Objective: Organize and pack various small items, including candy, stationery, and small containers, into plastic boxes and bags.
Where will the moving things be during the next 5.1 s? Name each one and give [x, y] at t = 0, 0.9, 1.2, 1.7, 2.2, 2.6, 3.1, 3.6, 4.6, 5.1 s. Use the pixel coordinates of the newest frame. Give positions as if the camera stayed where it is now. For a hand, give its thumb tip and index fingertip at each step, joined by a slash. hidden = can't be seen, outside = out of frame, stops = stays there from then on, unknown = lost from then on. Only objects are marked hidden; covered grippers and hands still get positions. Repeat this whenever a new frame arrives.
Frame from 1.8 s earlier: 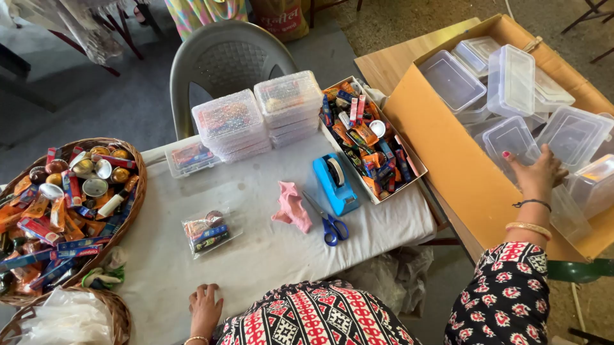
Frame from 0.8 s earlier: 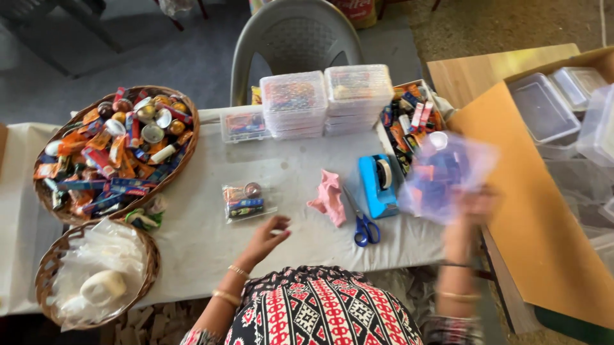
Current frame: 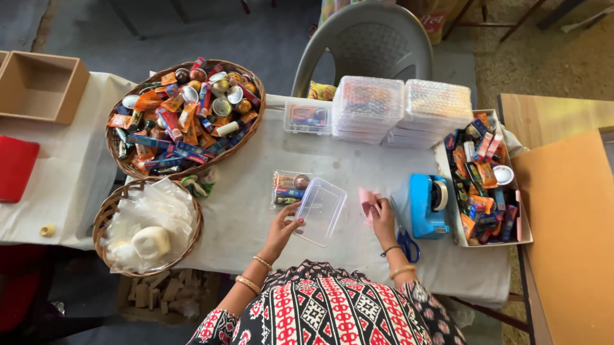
clear hinged plastic box: [320, 211] [323, 219] [322, 227] [316, 186] [334, 204] [330, 207] [319, 202] [303, 194] [313, 205] [307, 194]
pink cloth: [368, 203] [314, 203] [338, 193] [328, 207] [363, 200] [348, 210] [346, 206] [340, 210] [295, 221] [301, 222]
left hand: [302, 221]/[300, 203] [309, 229]/[308, 218] [307, 228]/[310, 213] [293, 200]/[291, 185] [306, 209]/[312, 197] [332, 246]/[323, 198] [295, 206]/[305, 190] [283, 204]/[291, 196] [281, 206]/[299, 198] [273, 200]/[294, 188]
right hand: [372, 206]/[375, 201] [314, 217]/[318, 197] [348, 188]/[344, 193] [339, 212]/[332, 200] [351, 218]/[329, 187] [332, 216]/[326, 194] [351, 202]/[331, 193] [346, 206]/[343, 200] [299, 230]/[289, 222] [306, 233]/[300, 224]

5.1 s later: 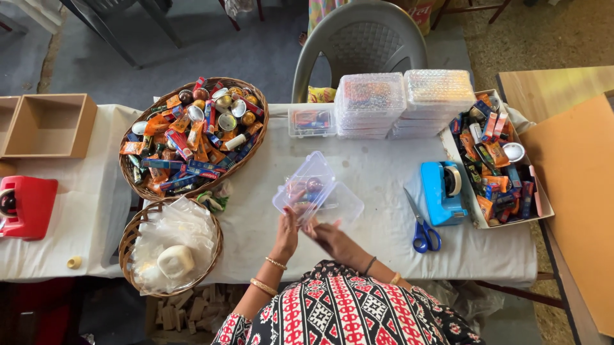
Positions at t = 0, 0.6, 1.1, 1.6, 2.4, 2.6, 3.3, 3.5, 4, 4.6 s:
clear hinged plastic box: [318, 197] [314, 198] [316, 199] [321, 196] [382, 201] [381, 207] [345, 191] [334, 194] [319, 200] [336, 206]
pink cloth: [315, 226] [316, 232] [340, 206] [330, 217] [401, 215] [400, 214] [358, 218] [351, 221] [339, 200] [317, 198]
left hand: [286, 207]/[305, 193] [281, 204]/[301, 196] [282, 205]/[302, 197] [281, 202]/[297, 193] [297, 209]/[296, 197] [298, 208]/[299, 198] [333, 230]/[320, 193] [325, 220]/[314, 190] [306, 206]/[319, 200] [322, 222]/[329, 211]
right hand: [322, 236]/[314, 228] [319, 242]/[309, 235] [349, 206]/[344, 188] [325, 239]/[329, 227] [414, 201]/[407, 199] [414, 202]/[407, 200] [333, 228]/[332, 218] [319, 240]/[317, 228] [338, 208]/[340, 196] [314, 226]/[309, 205]

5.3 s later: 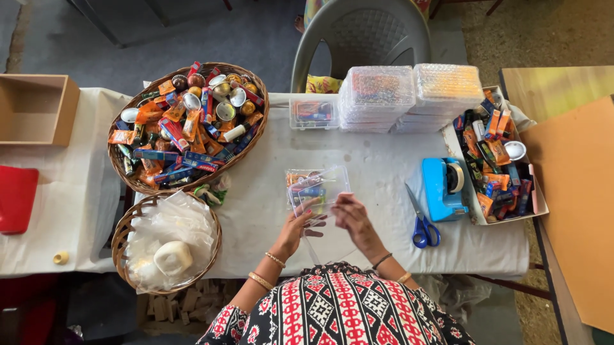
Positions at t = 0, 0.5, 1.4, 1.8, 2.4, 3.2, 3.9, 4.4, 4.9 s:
clear hinged plastic box: [323, 206] [300, 211] [285, 233] [297, 207] [314, 176] stops
pink cloth: [343, 199] [389, 192] [356, 151] stops
clear bag of small items: [306, 188] [306, 188] [305, 187] [341, 166] [347, 178] [317, 191] stops
left hand: [310, 212]/[318, 201] [282, 213]/[287, 211] [264, 236]/[266, 229] [277, 205]/[278, 201] [299, 168]/[281, 155] [308, 201]/[307, 185] [310, 200]/[304, 182] [303, 198]/[304, 184] [304, 201]/[307, 183]
right hand: [337, 222]/[331, 208] [388, 197]/[388, 189] [323, 176]/[326, 175] [363, 168]/[363, 170] [370, 170]/[369, 171] [330, 173]/[334, 173] [330, 175]/[330, 171] [335, 193]/[317, 176] [320, 191]/[311, 181]

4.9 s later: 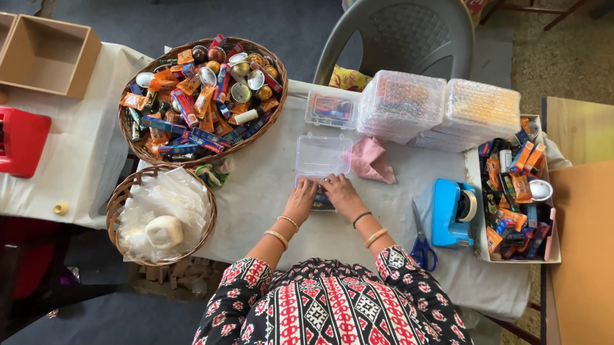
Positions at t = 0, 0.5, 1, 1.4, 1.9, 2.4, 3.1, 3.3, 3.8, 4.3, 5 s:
clear hinged plastic box: [321, 173] [321, 173] [321, 173] [321, 173] [321, 173] [321, 173] [323, 193] stops
left hand: [309, 199]/[315, 182] [309, 200]/[314, 179] [330, 213]/[327, 186] [334, 220]/[328, 187] [329, 221]/[322, 196] [317, 192]/[307, 173] [301, 209]/[307, 189] [307, 219]/[309, 196] [306, 215]/[307, 199] [295, 215]/[305, 200] [301, 201]/[293, 197]
right hand: [327, 193]/[319, 181] [330, 193]/[328, 182] [341, 188]/[339, 184] [339, 203]/[342, 192] [342, 197]/[338, 186] [344, 200]/[341, 188] [358, 200]/[355, 201] [343, 207]/[351, 199] [337, 219]/[344, 200] [340, 217]/[342, 204] [364, 175]/[364, 173]

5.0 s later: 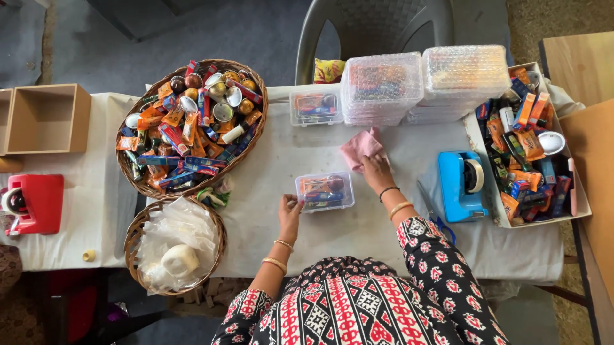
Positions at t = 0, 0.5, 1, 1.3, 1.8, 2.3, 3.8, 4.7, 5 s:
clear hinged plastic box: [324, 191] [337, 191] [343, 196] [339, 198] [333, 174] [307, 117] [321, 95] stops
pink cloth: [362, 149] [318, 181] [331, 179] [342, 174] [343, 210] [370, 195] [365, 189] stops
clear bag of small items: [324, 192] [329, 194] [335, 197] [338, 199] [332, 175] [307, 117] [320, 96] stops
small white bottle with black cap: [233, 134] [233, 134] [233, 134] [233, 134] [233, 134] [233, 134] [233, 134] [233, 134] [239, 123]
left hand: [304, 200]/[296, 198] [316, 205]/[312, 190] [330, 210]/[317, 185] [323, 218]/[312, 192] [322, 197]/[300, 180] [285, 130]/[276, 122] [318, 200]/[311, 179] [229, 135]/[227, 127] [240, 132]/[238, 126]
right hand: [364, 164]/[364, 162] [310, 210]/[307, 187] [324, 183]/[325, 181] [351, 169]/[352, 175] [350, 196]/[346, 193] [379, 203]/[383, 197] [375, 197]/[380, 193] stops

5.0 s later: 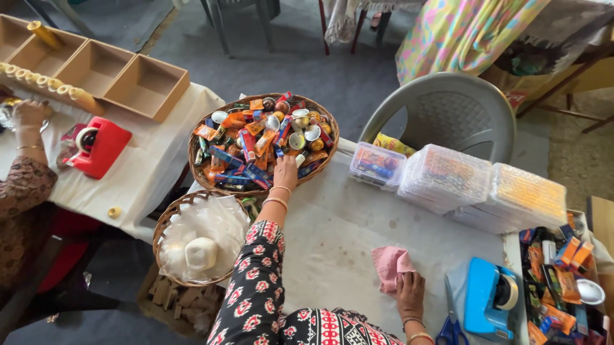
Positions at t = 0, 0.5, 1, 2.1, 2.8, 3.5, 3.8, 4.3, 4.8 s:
pink cloth: [391, 265] [381, 251] [348, 248] [365, 279] [373, 260] [357, 288] [362, 290] [374, 285] [390, 299]
small white bottle with black cap: [299, 160] [312, 213] [343, 258] [370, 270] [365, 265] [360, 261] [370, 274] [357, 264] [356, 236]
left hand: [293, 167]/[294, 161] [306, 222]/[312, 211] [341, 266]/[345, 253] [364, 269]/[363, 249] [368, 278]/[373, 261] [354, 261]/[361, 250] [360, 274]/[371, 265] [350, 264]/[355, 254] [354, 237]/[361, 229]
right hand: [399, 276]/[403, 274] [388, 256]/[385, 252] [352, 227]/[345, 233] [381, 255]/[358, 258] [370, 267]/[373, 259] [354, 272]/[352, 254] [378, 267]/[351, 259] [376, 270]/[374, 272] [389, 295]/[396, 297]

